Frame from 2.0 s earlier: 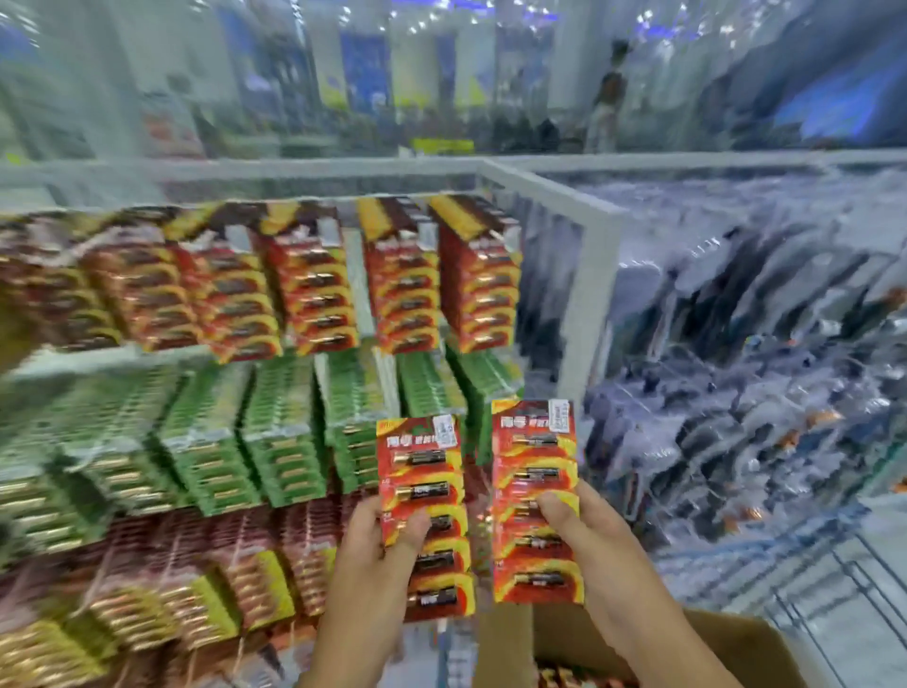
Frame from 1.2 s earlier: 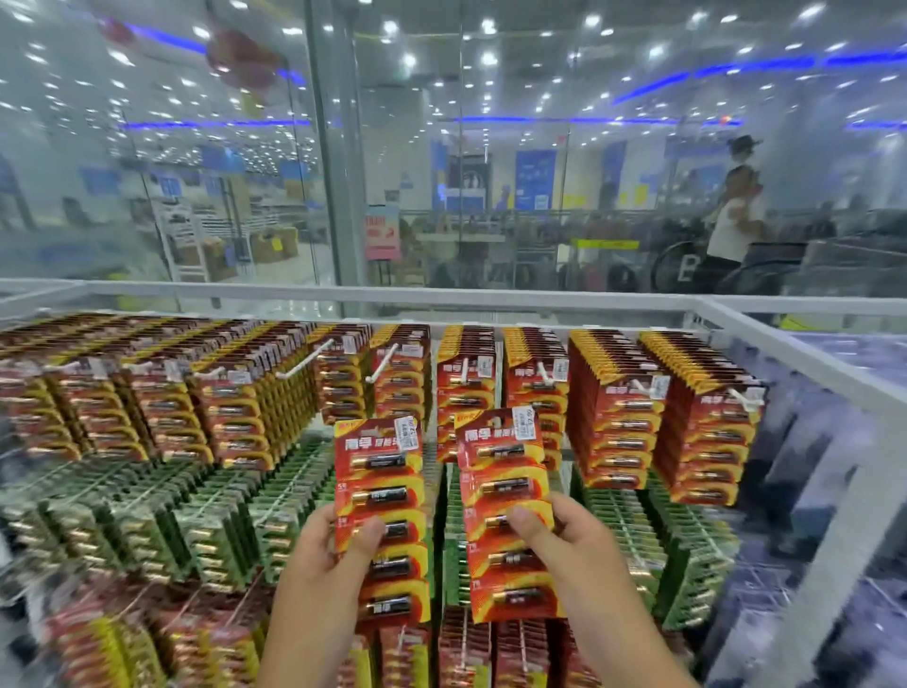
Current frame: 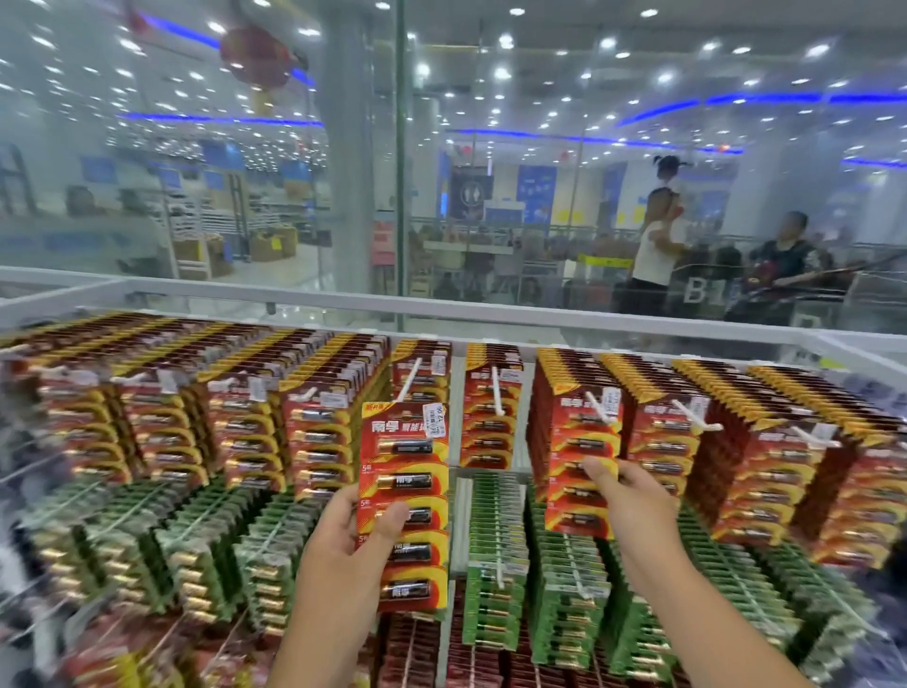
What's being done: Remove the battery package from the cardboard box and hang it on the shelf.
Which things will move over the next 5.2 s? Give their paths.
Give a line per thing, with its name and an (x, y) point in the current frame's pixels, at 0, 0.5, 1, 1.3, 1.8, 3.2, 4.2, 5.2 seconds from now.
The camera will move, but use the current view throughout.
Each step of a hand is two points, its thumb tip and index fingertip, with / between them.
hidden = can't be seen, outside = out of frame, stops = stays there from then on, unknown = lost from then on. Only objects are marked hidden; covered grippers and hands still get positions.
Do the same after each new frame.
red and yellow battery pack: (404, 506) (297, 491) (311, 468) (290, 476) (306, 469) (320, 446) stops
left hand: (403, 497)/(395, 481) (283, 486)/(281, 469) (297, 460)/(294, 443) (273, 474)/(276, 460) (291, 461)/(293, 453) (449, 613)/(411, 567) outside outside
right hand: (591, 454)/(584, 461) (578, 448)/(577, 457) (571, 460)/(603, 464) (568, 470)/(599, 477) (557, 486)/(599, 476) (585, 633)/(623, 594) outside outside

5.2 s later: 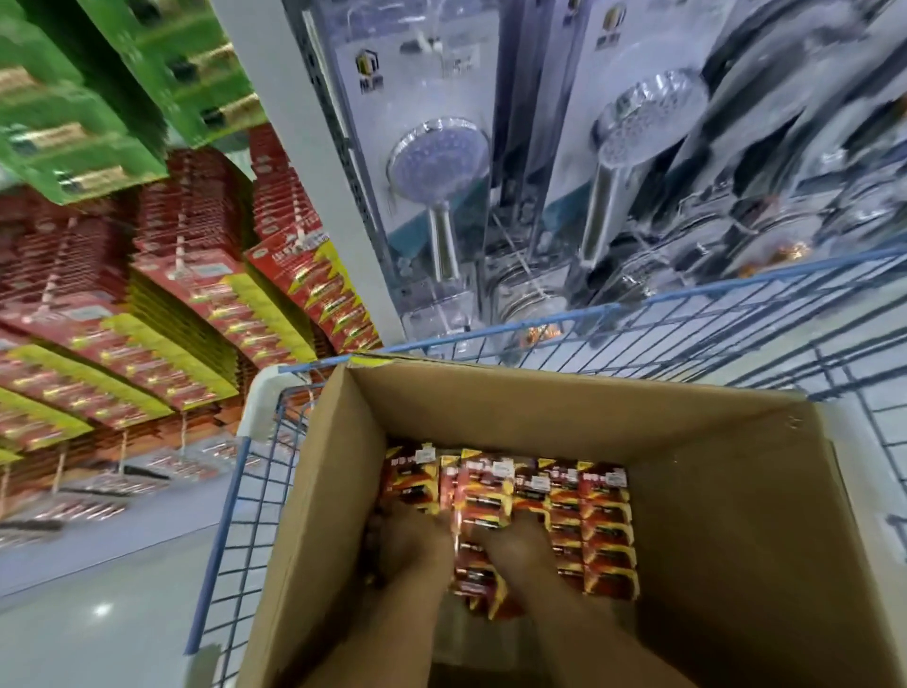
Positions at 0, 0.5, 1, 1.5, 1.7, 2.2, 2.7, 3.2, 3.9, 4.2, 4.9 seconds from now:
red and yellow battery pack: hidden (444, 509) (467, 543) (478, 522) (487, 518) (483, 568) hidden hidden hidden hidden hidden
red and yellow battery pack: (483, 525) (518, 544) (609, 574) (652, 546) (651, 544) (696, 614) hidden hidden hidden hidden hidden
left hand: (447, 511)/(384, 509) (432, 532)/(434, 533) (471, 550)/(453, 567) (519, 521)/(505, 547) (514, 515)/(497, 518) (419, 461)/(422, 477) unknown
right hand: (457, 525)/(497, 527) (504, 543)/(516, 516) (584, 571)/(595, 540) (631, 545)/(642, 517) (631, 541)/(639, 514) (662, 593)/(649, 535) unknown

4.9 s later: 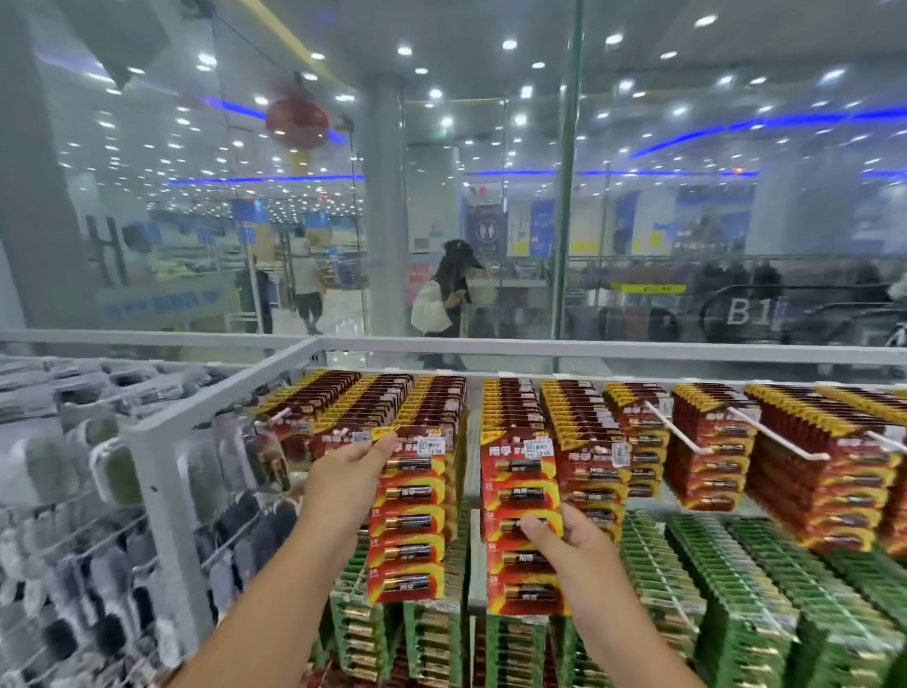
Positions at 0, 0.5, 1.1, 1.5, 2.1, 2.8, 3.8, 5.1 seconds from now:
red and yellow battery pack: (408, 514) (406, 508) (417, 500) (426, 487) (418, 490) stops
red and yellow battery pack: (522, 522) (519, 511) (511, 499) (516, 494) (507, 495) stops
left hand: (398, 425)/(395, 446) (394, 431)/(398, 441) (407, 424)/(409, 450) (406, 464)/(394, 459) (559, 600)/(538, 562) unknown
right hand: (525, 504)/(533, 492) (513, 492)/(518, 489) (516, 490)/(525, 500) (525, 506)/(542, 501) (684, 655)/(702, 632) unknown

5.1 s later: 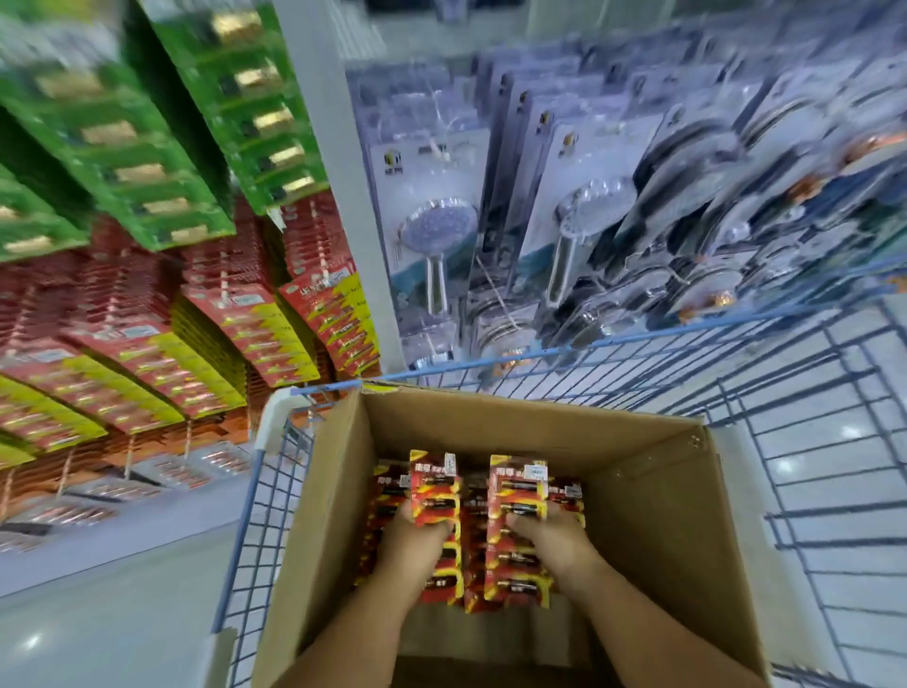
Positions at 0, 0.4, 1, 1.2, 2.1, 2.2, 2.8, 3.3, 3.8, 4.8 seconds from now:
red and yellow battery pack: (435, 526) (366, 516) hidden hidden hidden hidden hidden hidden outside outside
red and yellow battery pack: (517, 531) (528, 538) hidden hidden hidden hidden hidden hidden outside outside
left hand: (449, 521)/(441, 505) (365, 466)/(369, 453) unknown
right hand: (507, 515)/(513, 505) (530, 495)/(524, 480) unknown

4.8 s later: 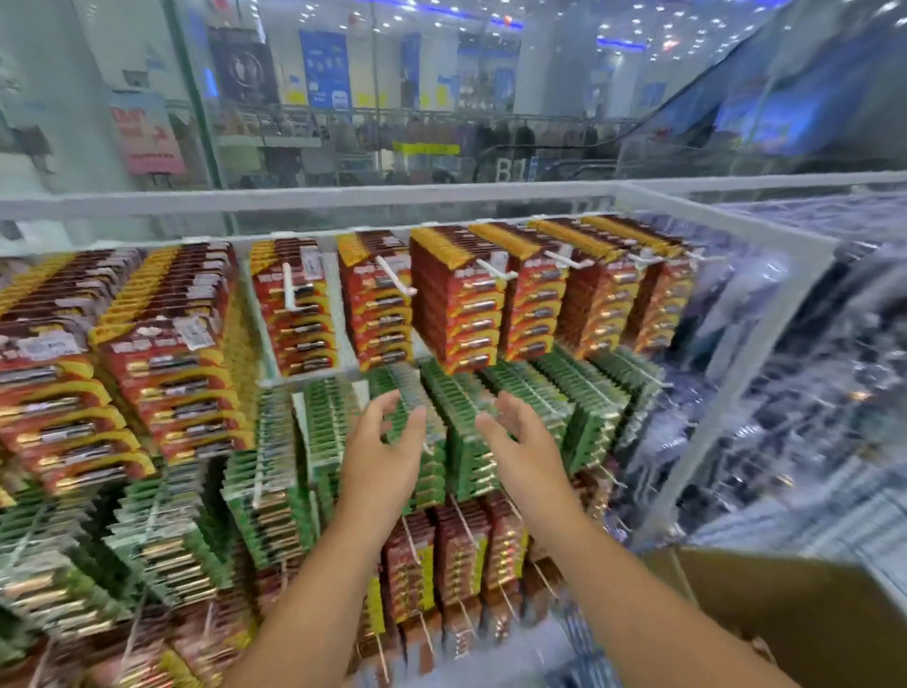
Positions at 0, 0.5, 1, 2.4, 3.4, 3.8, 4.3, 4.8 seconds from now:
red and yellow battery pack: hidden hidden hidden (739, 679) (821, 588) (902, 552) outside (580, 382)
red and yellow battery pack: hidden hidden outside (775, 685) (882, 580) outside outside (678, 351)
left hand: (418, 399)/(397, 383) (708, 505)/(670, 484) (854, 619)/(815, 601) (756, 681)/(733, 674) (831, 573)/(817, 565) outside/(895, 522) outside/(898, 499) (581, 332)/(561, 334)
right hand: (480, 406)/(500, 387) (831, 556)/(826, 532) outside outside (905, 613)/(870, 595) outside outside (674, 332)/(683, 336)

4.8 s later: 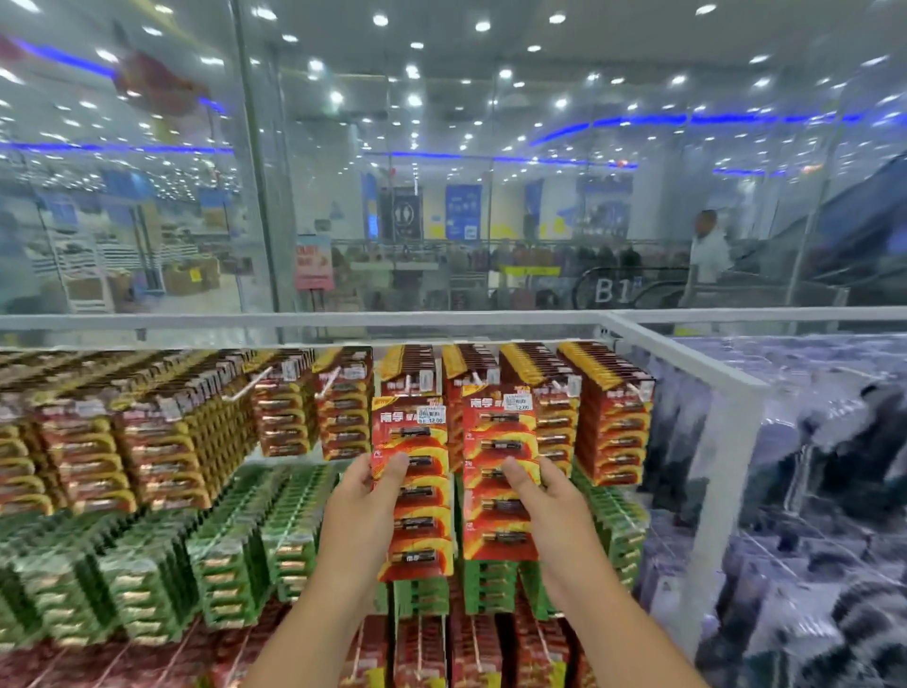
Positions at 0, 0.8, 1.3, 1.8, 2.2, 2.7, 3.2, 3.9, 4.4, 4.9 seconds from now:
red and yellow battery pack: (414, 488) (408, 461) (405, 442) (408, 425) (409, 428) (409, 428) hidden hidden hidden hidden
red and yellow battery pack: (500, 472) (476, 442) (473, 432) (470, 423) (472, 423) (472, 423) hidden hidden hidden hidden
left hand: (401, 441)/(406, 442) (396, 426)/(405, 426) (401, 401)/(401, 410) (399, 415)/(389, 420) (406, 450)/(381, 438) (581, 580)/(543, 554) outside outside outside outside
right hand: (506, 454)/(513, 459) (478, 423)/(480, 427) (481, 420)/(480, 431) (480, 417)/(484, 430) (479, 442)/(508, 436) (703, 613)/(713, 601) outside outside outside outside

